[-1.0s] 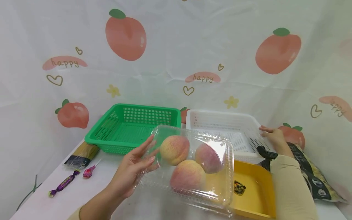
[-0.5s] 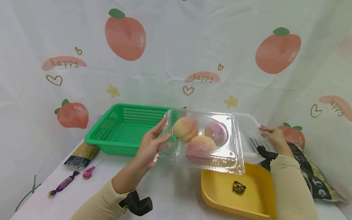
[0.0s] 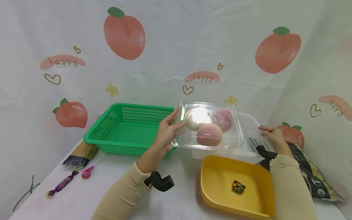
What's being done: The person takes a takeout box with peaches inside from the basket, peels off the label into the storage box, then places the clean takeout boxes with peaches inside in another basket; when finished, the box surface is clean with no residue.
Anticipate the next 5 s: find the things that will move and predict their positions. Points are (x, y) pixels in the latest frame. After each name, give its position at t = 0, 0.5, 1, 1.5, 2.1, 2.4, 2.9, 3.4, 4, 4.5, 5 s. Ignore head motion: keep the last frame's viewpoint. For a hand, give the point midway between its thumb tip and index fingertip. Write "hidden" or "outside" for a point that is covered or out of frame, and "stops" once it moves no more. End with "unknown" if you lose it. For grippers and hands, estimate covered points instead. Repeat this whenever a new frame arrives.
clear plastic takeout box with three peaches: (208, 125) (218, 123) (222, 125) (224, 131) (224, 129) (223, 129) (222, 131) (220, 133) (222, 134) stops
left hand: (180, 114) (192, 110) (200, 110) (204, 117) (204, 114) (203, 114) (203, 116) (201, 119) stops

